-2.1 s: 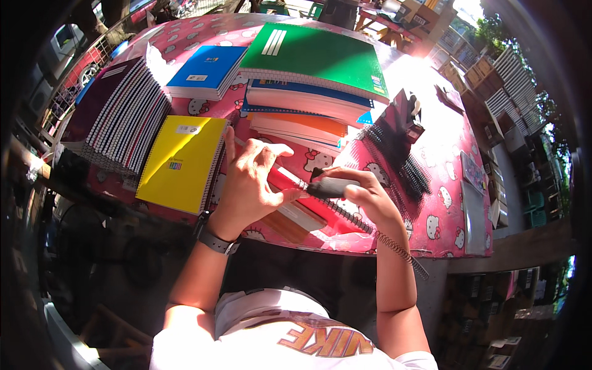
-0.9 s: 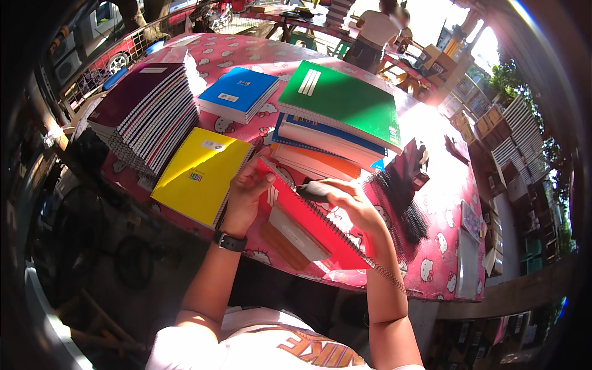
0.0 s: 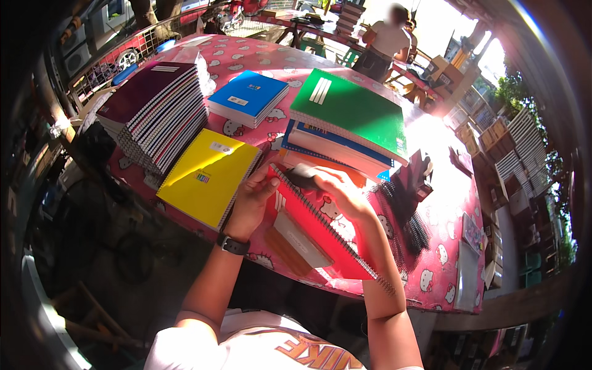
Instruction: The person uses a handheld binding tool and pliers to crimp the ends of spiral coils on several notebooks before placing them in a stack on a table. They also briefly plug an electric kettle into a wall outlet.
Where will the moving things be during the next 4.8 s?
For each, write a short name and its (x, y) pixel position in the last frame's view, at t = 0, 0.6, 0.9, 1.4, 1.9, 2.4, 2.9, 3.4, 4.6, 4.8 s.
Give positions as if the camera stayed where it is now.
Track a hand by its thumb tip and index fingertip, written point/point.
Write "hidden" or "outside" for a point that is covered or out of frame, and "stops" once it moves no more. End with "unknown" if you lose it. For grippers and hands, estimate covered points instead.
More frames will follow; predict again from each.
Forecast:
red notebook: (317, 228) (322, 231) (303, 224) (343, 235) (350, 233) (202, 155) (210, 170) stops
green notebook: (352, 110) (352, 110) (352, 110) (352, 110) (352, 110) (352, 110) (352, 110) (352, 110) (372, 115) (375, 111)
black handheld binding tool: (303, 175) hidden hidden hidden hidden (357, 231) stops
black spiral coil: (331, 229) (335, 226) (318, 218) (365, 228) (358, 221) (184, 121) (247, 181) (245, 183) (244, 200) (244, 200)
left hand: (278, 180)/(277, 155) (292, 233)/(285, 210) (276, 223)/(265, 209) (278, 215)/(275, 205) (281, 213)/(276, 202) (147, 168)/(144, 161) (232, 206)/(230, 181) (228, 217)/(231, 186) (345, 129)/(349, 125) (347, 122)/(350, 119)
right hand: (318, 172)/(302, 176) (375, 238)/(391, 223) (309, 223)/(314, 199) (281, 218)/(287, 205) (290, 212)/(292, 206) (416, 194)/(439, 171) (353, 237)/(357, 230) (349, 249)/(353, 240) (367, 246)/(371, 240) (371, 245)/(375, 237)

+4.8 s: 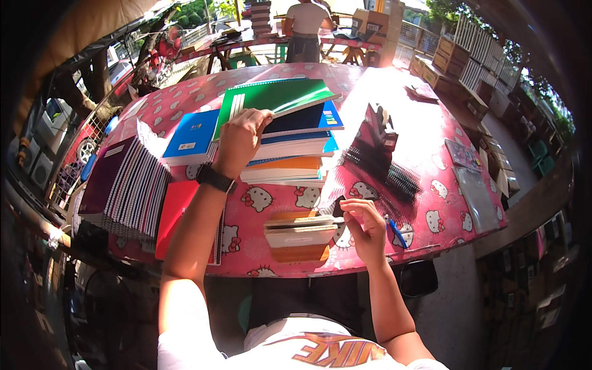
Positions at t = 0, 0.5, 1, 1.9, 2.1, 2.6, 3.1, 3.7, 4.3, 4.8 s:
green notebook: (276, 99) (322, 161) (306, 205) (298, 229) (295, 233) (291, 221) (297, 219) (294, 218) (286, 221) (271, 216)
black spiral coil: hidden hidden hidden (372, 182) (370, 180) (405, 198) (382, 233) (377, 243) (366, 257) (369, 256)
left hand: (268, 120)/(269, 116) (276, 190)/(253, 166) (257, 207)/(251, 197) (233, 192)/(233, 177) (231, 196)/(235, 183) (367, 266)/(343, 215) (361, 241)/(361, 226) (347, 243)/(354, 237) (353, 260)/(359, 249) (352, 254)/(356, 246)
right hand: (346, 217)/(345, 208) (365, 198)/(366, 186) (358, 217)/(361, 205) (374, 187)/(375, 179) (369, 184)/(372, 179) (404, 199)/(406, 176) (385, 253)/(381, 230) (380, 244)/(376, 234) (373, 252)/(367, 227) (340, 237)/(329, 210)

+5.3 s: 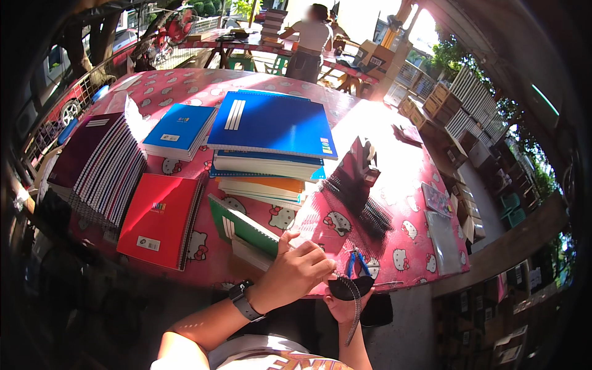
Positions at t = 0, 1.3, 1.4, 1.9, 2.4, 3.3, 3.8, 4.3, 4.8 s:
green notebook: (252, 233) (242, 234) (253, 242) (262, 242) (273, 250) (274, 248) stops
black handheld binding tool: (350, 288) (332, 259) (342, 250) (325, 251) (301, 241) (289, 216) (275, 205) (246, 203) (262, 197)
black spiral coil: (355, 305) (359, 288) (352, 280) (346, 277) (336, 271) (315, 259) (310, 250) (298, 249) (290, 242)
left hand: (330, 277)/(331, 267) (315, 271)/(307, 247) (309, 267)/(298, 244) (306, 264)/(292, 230) (291, 253)/(275, 215) (231, 212)/(218, 183) (226, 206)/(222, 183) (228, 207)/(225, 183) (235, 222)/(228, 195)
right hand: (371, 285)/(336, 275) (358, 259)/(329, 251) (345, 254)/(328, 247) (352, 244)/(318, 240) (323, 235)/(300, 228) (293, 220)/(275, 213) (284, 198)/(268, 193) (262, 197)/(253, 192) (266, 204)/(269, 196)

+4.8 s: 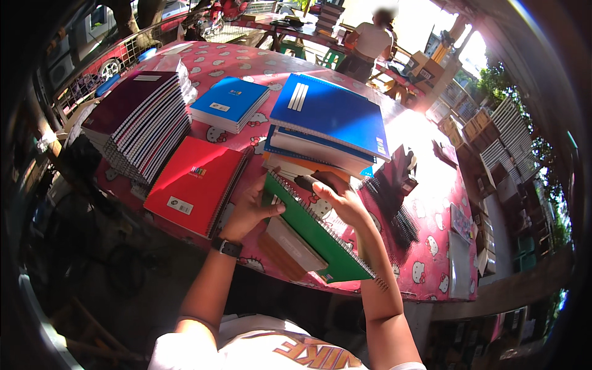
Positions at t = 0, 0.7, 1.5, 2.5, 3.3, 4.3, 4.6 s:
green notebook: (316, 233) (300, 226) (347, 233) (315, 229) (211, 133) (192, 181) (197, 183)
black handheld binding tool: (313, 182) (325, 198) (336, 213) stops
black spiral coil: (328, 231) (318, 221) (370, 232) (355, 221) hidden (225, 189) (229, 195)
left hand: (280, 201)/(277, 174) (273, 224)/(269, 211) (271, 222)/(270, 216) (281, 220)/(279, 212) (165, 182)/(162, 167) (219, 216)/(212, 210) (252, 209)/(245, 196)
right hand: (315, 190)/(316, 184) (312, 219)/(309, 199) (276, 225)/(281, 213) (291, 225)/(289, 215) (399, 142)/(405, 124) (341, 142)/(344, 129) (347, 137)/(347, 131)

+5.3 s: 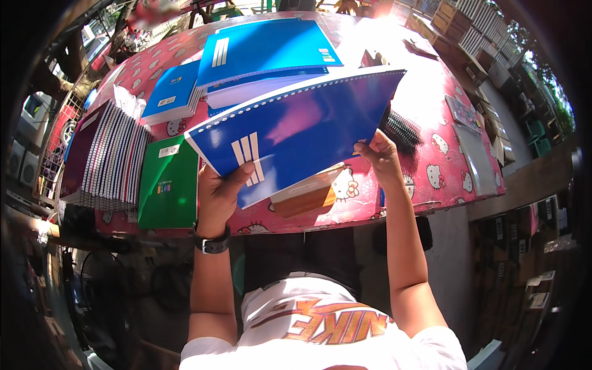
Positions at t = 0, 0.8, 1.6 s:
dark blue notebook: (296, 129) (283, 165) (284, 168)
black spiral coil: hidden (350, 153) (413, 231)
left hand: (249, 165)/(245, 150) (217, 158)/(215, 131) (365, 200)/(361, 145)
right hand: (355, 148)/(356, 134) (368, 159)/(359, 146) (424, 192)/(417, 178)

